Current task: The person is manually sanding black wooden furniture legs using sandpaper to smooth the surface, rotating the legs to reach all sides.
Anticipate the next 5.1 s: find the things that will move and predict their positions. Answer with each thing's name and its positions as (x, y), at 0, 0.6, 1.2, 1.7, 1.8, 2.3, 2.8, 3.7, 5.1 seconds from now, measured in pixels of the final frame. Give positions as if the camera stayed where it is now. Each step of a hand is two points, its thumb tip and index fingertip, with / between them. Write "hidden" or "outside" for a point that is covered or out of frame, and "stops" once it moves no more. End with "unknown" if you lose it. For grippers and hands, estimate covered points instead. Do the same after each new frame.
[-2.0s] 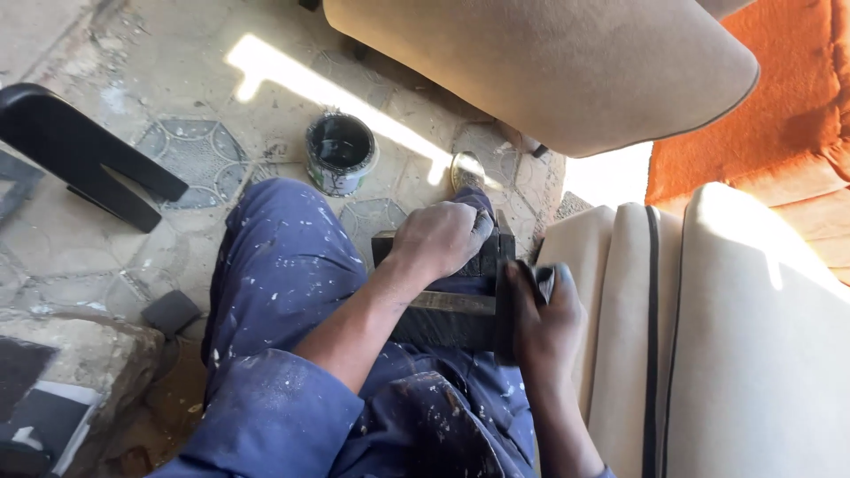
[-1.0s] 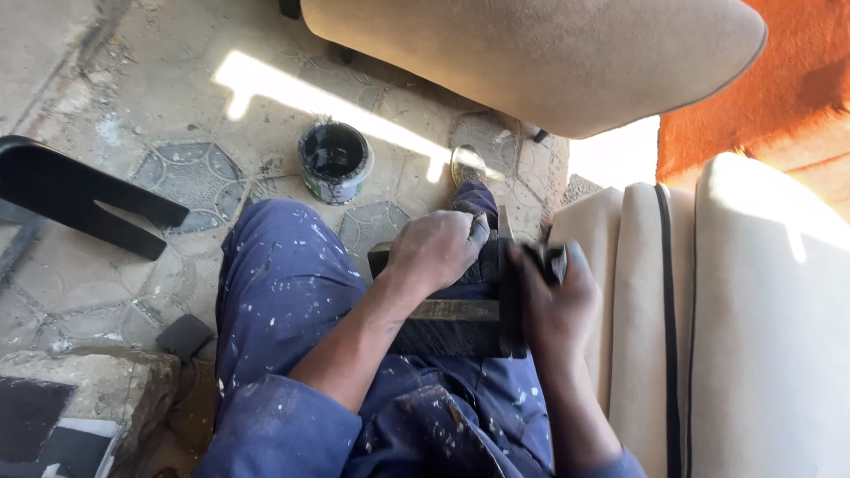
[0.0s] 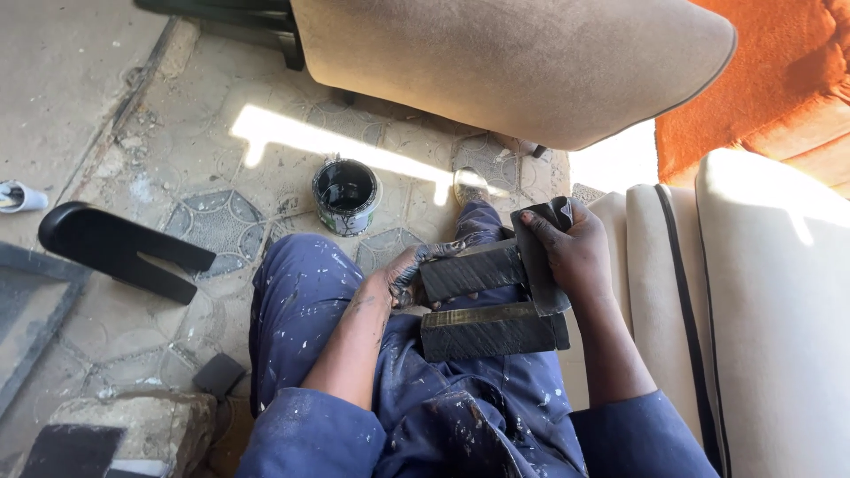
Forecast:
black wooden furniture leg with two blocks: (478, 281) (501, 277) (500, 275) (481, 274) (482, 272) (478, 275) (532, 235) (481, 272) (516, 263)
gray sandpaper sheet: (542, 259) (569, 247) (582, 240) (549, 246) (567, 247) (550, 258) (511, 271) (556, 258) (618, 247)
left hand: (438, 217)/(450, 233) (487, 239)/(500, 256) (468, 254)/(487, 259) (459, 258)/(478, 263) (457, 256)/(476, 261) (456, 248)/(475, 251) (456, 255)/(471, 255) (458, 252)/(475, 245) (487, 263)/(484, 243)
right hand: (514, 216)/(535, 223) (548, 264)/(558, 233) (536, 268)/(543, 230) (520, 279)/(516, 240) (496, 281)/(516, 235) (500, 312)/(504, 244) (460, 321)/(459, 280) (517, 281)/(511, 248) (646, 233)/(642, 247)

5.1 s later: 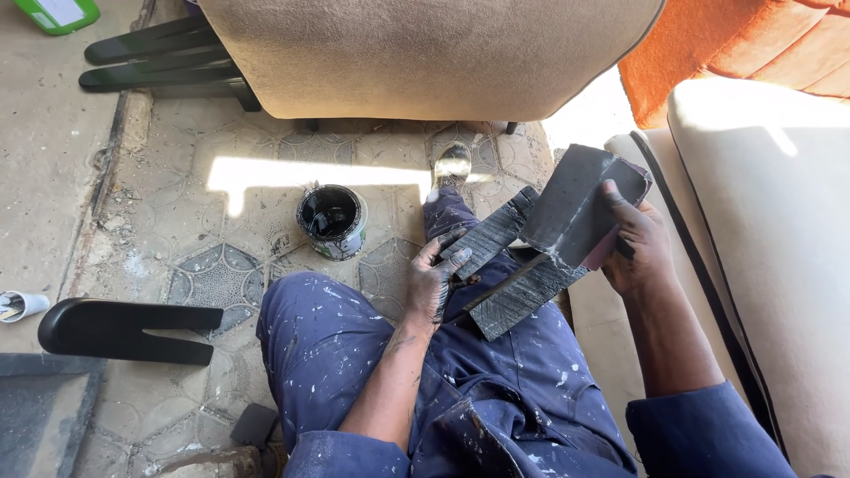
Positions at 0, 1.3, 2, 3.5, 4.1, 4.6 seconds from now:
black wooden furniture leg with two blocks: (494, 246) (494, 242) (480, 247) (462, 239) (408, 265) (401, 186)
gray sandpaper sheet: (584, 206) (558, 276) (551, 225) (522, 235) (459, 253) (542, 241)
left hand: (466, 252)/(460, 234) (456, 241)/(456, 233) (449, 238)/(475, 235) (448, 250)/(433, 241) (458, 265)/(460, 254) (381, 263)/(392, 237)
right hand: (607, 185)/(607, 200) (564, 256)/(572, 261) (553, 246)/(522, 218) (548, 219)/(548, 234) (475, 232)/(480, 240) (552, 236)/(555, 228)

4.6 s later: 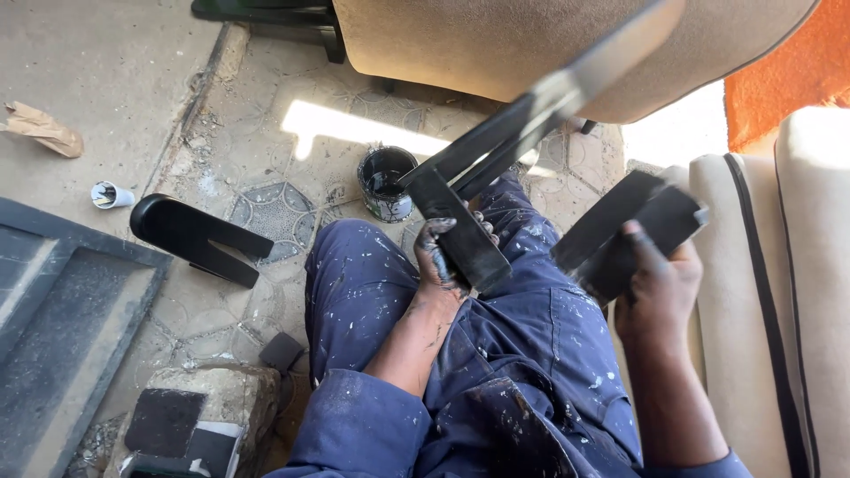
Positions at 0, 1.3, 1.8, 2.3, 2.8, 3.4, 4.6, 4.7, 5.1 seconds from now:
black wooden furniture leg with two blocks: (485, 153) (430, 145) (429, 146) (403, 126) (404, 126) (403, 126) (431, 137) (448, 134) (523, 149)
gray sandpaper sheet: (624, 234) (444, 259) (444, 266) (473, 250) (492, 252) (475, 286) (494, 244) (500, 218) (454, 160)
left hand: (448, 225)/(462, 203) (396, 232)/(419, 207) (379, 237)/(411, 206) (368, 214)/(383, 194) (370, 221)/(372, 213) (361, 215)/(373, 201) (368, 169)/(408, 167) (365, 167)/(409, 167) (348, 210)/(402, 215)
right hand: (637, 230)/(642, 224) (447, 305)/(424, 262) (450, 316)/(428, 264) (476, 294)/(462, 245) (501, 294)/(483, 245) (502, 304)/(478, 257) (519, 265)/(511, 225) (525, 251)/(514, 207) (460, 173)/(446, 155)

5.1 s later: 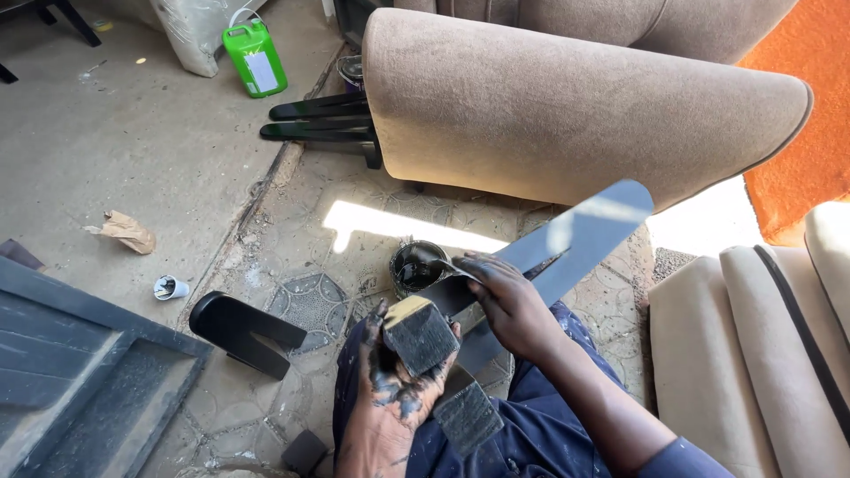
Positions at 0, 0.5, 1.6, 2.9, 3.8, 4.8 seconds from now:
black wooden furniture leg with two blocks: (525, 266) (503, 368) (544, 353) (494, 378) (470, 354) (552, 373)
gray sandpaper sheet: (465, 272) (481, 306) (482, 343) (649, 382) (554, 361) (528, 377)
left hand: (371, 313)/(418, 318) (402, 272)/(429, 288) (489, 397)/(477, 373) (474, 372)/(470, 380) (494, 380)/(498, 364) (473, 335)/(465, 322)
right hand: (470, 284)/(459, 267) (485, 308)/(486, 307) (497, 368)/(489, 344) (593, 363)/(604, 352) (502, 355)/(506, 335) (470, 394)/(480, 358)

